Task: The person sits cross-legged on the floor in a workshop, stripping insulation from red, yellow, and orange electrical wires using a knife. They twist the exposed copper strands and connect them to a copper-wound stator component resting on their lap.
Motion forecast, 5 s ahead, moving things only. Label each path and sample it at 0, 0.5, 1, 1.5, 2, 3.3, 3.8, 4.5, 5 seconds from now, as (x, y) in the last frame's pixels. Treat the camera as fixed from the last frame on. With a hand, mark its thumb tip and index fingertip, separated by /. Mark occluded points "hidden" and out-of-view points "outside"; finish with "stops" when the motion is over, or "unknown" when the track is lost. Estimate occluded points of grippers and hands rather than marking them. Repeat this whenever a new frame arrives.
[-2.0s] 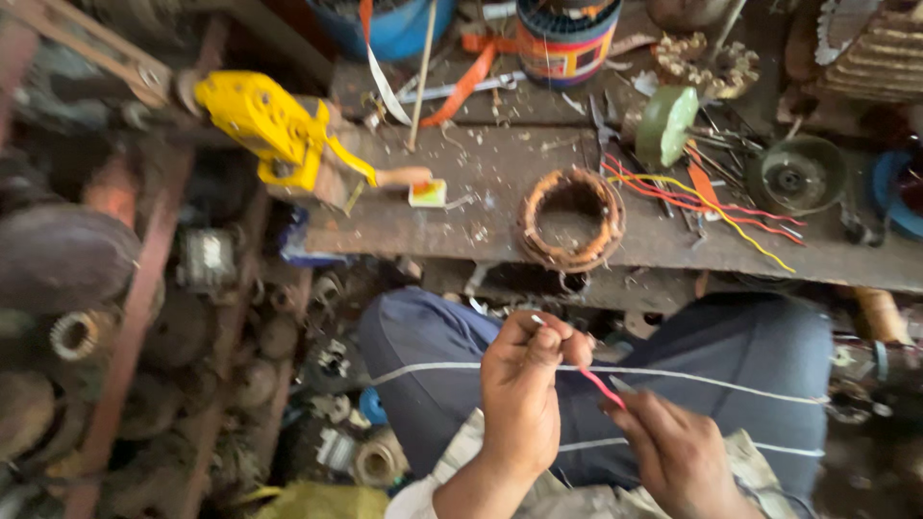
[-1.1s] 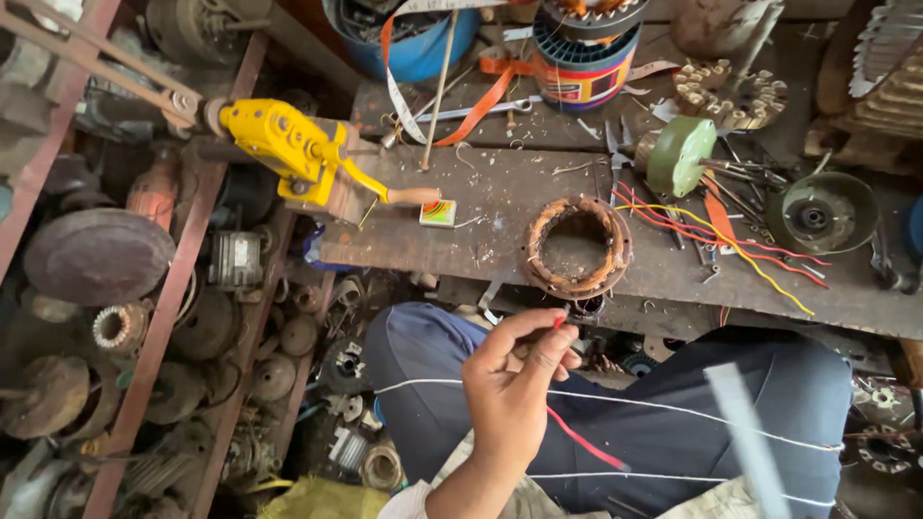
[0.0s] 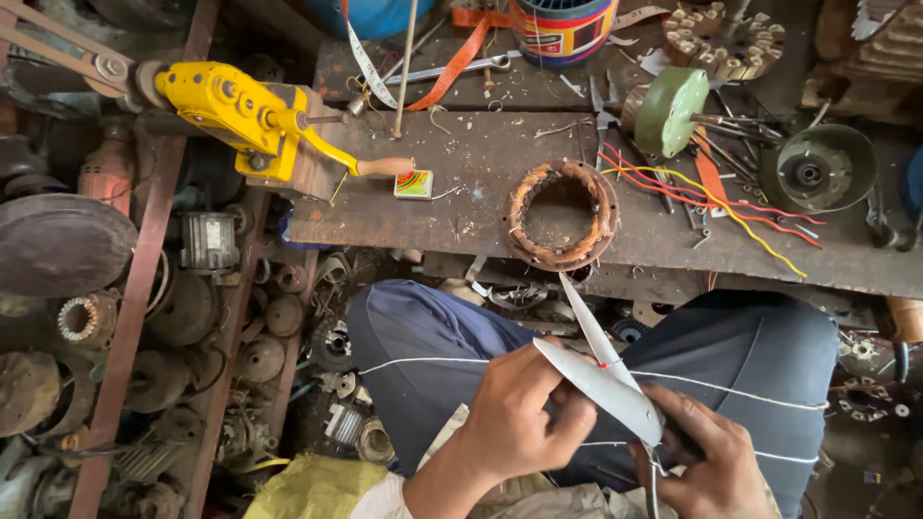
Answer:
short red wire: (603, 366) (597, 368) (579, 329) (588, 345) (616, 376) (598, 371) (586, 336) (575, 318) (584, 314)
large scissors: (637, 412) (641, 424) (743, 414) (682, 447) (660, 434) (734, 420) outside (614, 400) (614, 400)
left hand: (591, 394)/(595, 368) (623, 417)/(584, 384) (582, 334)/(574, 329) (577, 345)/(588, 351) (602, 379)/(609, 379) (622, 372)/(609, 370) (579, 345)/(587, 340) (570, 321)/(574, 315) (576, 314)/(577, 306)
right hand: (636, 454)/(646, 393) (634, 478)/(634, 402) (708, 468)/(729, 410) (679, 502)/(696, 436) (659, 479)/(665, 410) (704, 469)/(712, 404) outside/(737, 500) (612, 313)/(614, 306) (618, 302)/(612, 298)

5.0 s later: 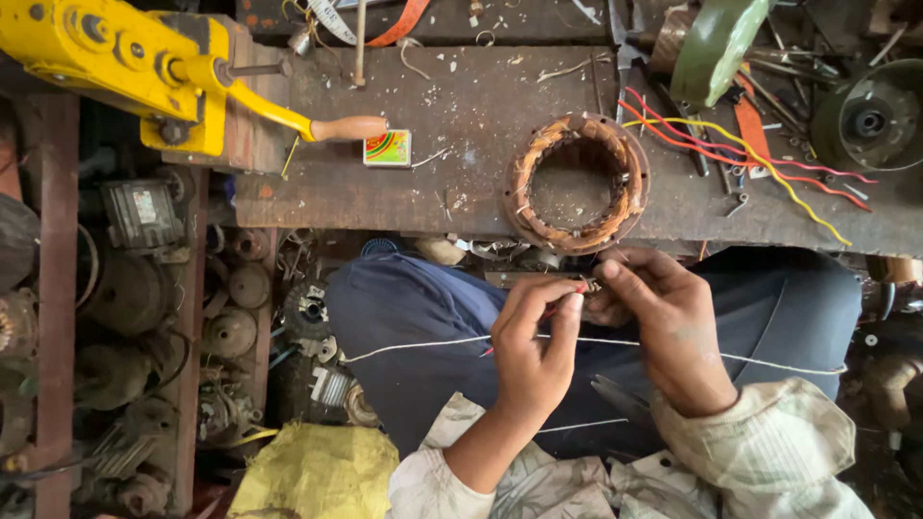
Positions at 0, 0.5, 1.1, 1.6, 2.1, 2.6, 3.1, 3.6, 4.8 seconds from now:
short red wire: (580, 288) (590, 287) (490, 309) (487, 328) (505, 238) (472, 249) (436, 276) (457, 318) (543, 292)
copper-wound stator ring: (577, 185) (577, 185) (577, 185) (577, 185) (580, 176) (545, 185) (528, 188) stops
left hand: (574, 295)/(575, 286) (584, 293)/(585, 281) (591, 287)/(595, 279) (584, 326)/(585, 321) (494, 242)/(505, 229) (447, 235)/(460, 236) (416, 263)/(427, 252) (496, 342)/(503, 333) (537, 299)/(530, 287)
right hand: (617, 269)/(610, 262) (618, 291)/(605, 293) (630, 303)/(632, 295) (688, 263)/(698, 260) (642, 163)/(632, 150) (604, 205)/(600, 189) (614, 242)/(620, 231) (531, 258)/(550, 249) (610, 263)/(621, 257)

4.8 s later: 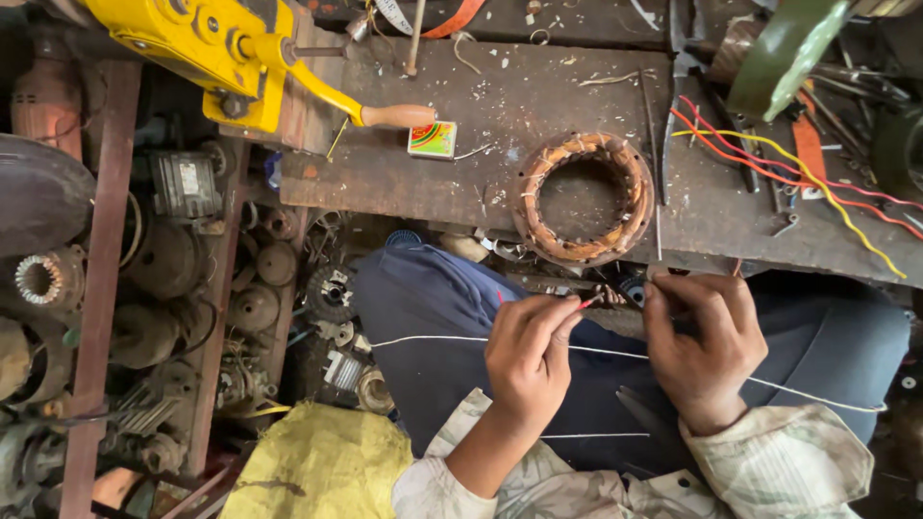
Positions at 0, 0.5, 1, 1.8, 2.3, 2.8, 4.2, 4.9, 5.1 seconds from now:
short red wire: (584, 304) (593, 325) (588, 327) (610, 280) (610, 280) (634, 355) (470, 86) stops
thin brown insulation sleeve: (653, 164) (653, 164) (653, 164) (653, 164) (653, 164) (653, 164) (643, 437) (660, 372) (662, 374)
left hand: (576, 310)/(572, 298) (584, 330)/(577, 319) (581, 333)/(572, 323) (591, 290)/(565, 311) (598, 293)/(570, 314) (622, 358)/(601, 340) (611, 327)/(610, 298) (657, 374)/(668, 337) (657, 381)/(665, 350)
right hand: (653, 281)/(666, 277) (608, 276)/(636, 267) (627, 271)/(640, 274) (645, 277)/(662, 275) (625, 277)/(637, 269) (679, 289)/(701, 270) outside/(684, 459) (658, 393)/(653, 385) (666, 389)/(662, 396)

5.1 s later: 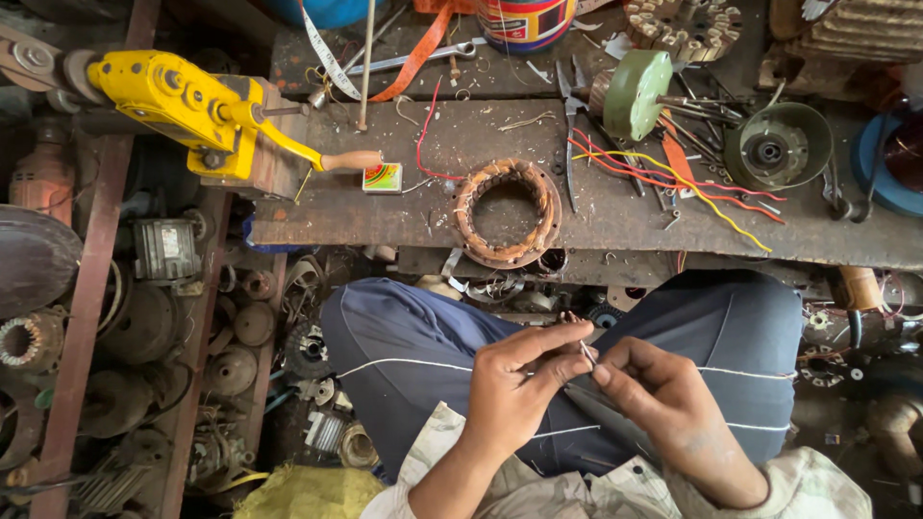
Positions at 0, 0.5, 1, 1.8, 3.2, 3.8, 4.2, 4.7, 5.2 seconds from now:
large scissors: (590, 400) (590, 400) (590, 400) (590, 400) hidden (657, 449) (671, 462) (694, 411) (658, 414)
thin brown insulation sleeve: (588, 356) (574, 353) (574, 357) (573, 352) (625, 374) (602, 311) (581, 274) (600, 290) (638, 350)
left hand: (582, 359)/(585, 333) (542, 332)/(525, 295) (546, 345)/(543, 326) (529, 323)/(521, 308) (608, 386)/(614, 366) (589, 335)/(597, 325) (581, 292)/(590, 290) (583, 309)/(583, 275) (609, 357)/(585, 327)
right hand: (602, 376)/(602, 385) (630, 381)/(599, 398) (624, 371)/(611, 372) (610, 385)/(605, 382) (632, 397)/(642, 386) (681, 447)/(687, 423) (711, 475)/(727, 441) (681, 467)/(707, 402) (629, 478)/(649, 398)

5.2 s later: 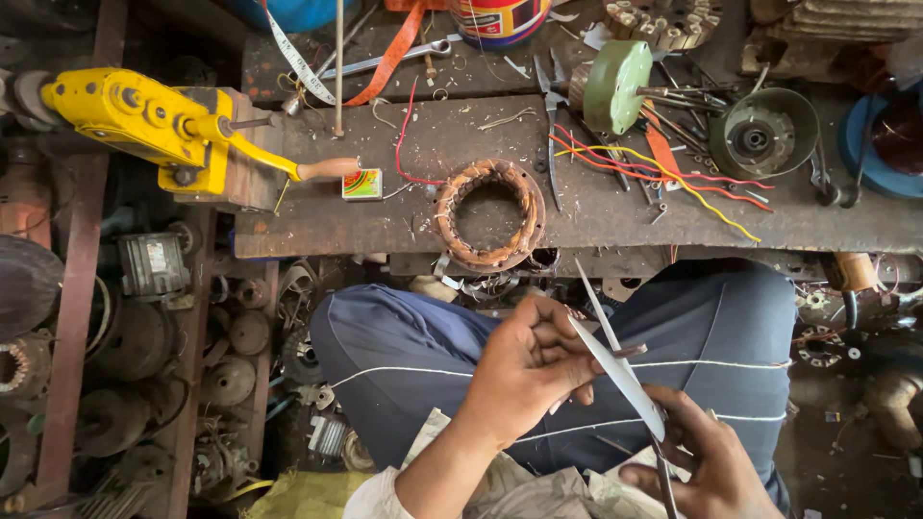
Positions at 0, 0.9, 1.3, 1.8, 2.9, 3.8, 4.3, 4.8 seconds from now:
large scissors: (646, 412) (666, 410) (661, 419) (657, 409) (647, 385) stops
thin brown insulation sleeve: (623, 352) (608, 352) (599, 358) (587, 328) (566, 355) (604, 302) (619, 290) (625, 292)
left hand: (595, 358)/(570, 328) (653, 363)/(628, 332) (642, 359)/(624, 345) (631, 338)/(623, 324) (585, 356)/(578, 342) (594, 328)/(609, 332) (610, 306)/(625, 315) (628, 306)/(643, 306)
right hand: (620, 475)/(639, 392) (662, 482)/(623, 420) (659, 492)/(622, 411) (638, 477)/(631, 425) (625, 359)/(630, 344) (608, 319)/(600, 312) (636, 288)/(628, 262) (643, 296)/(643, 272)

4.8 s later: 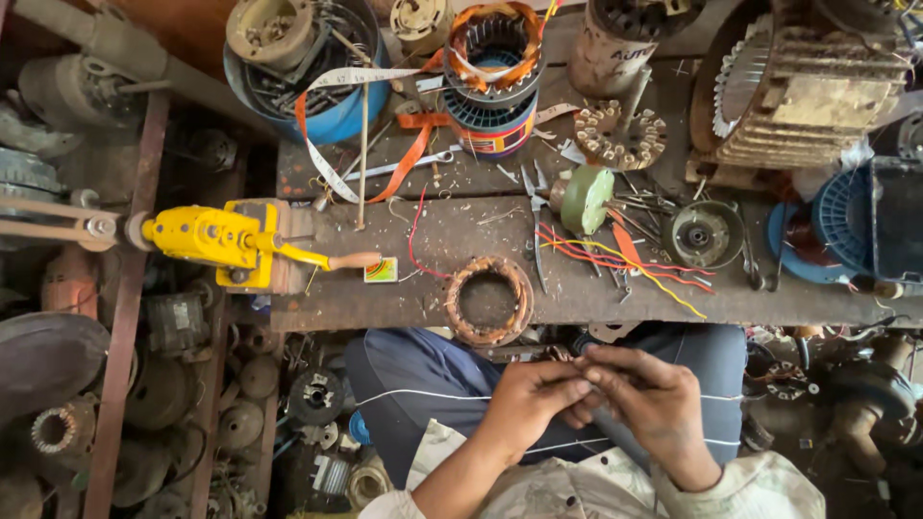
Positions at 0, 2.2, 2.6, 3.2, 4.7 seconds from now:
large scissors: (623, 437) hidden hidden outside (629, 514)
thin brown insulation sleeve: (583, 365) (564, 281) stops
thin purple insulation sleeve: hidden hidden outside outside (567, 415)

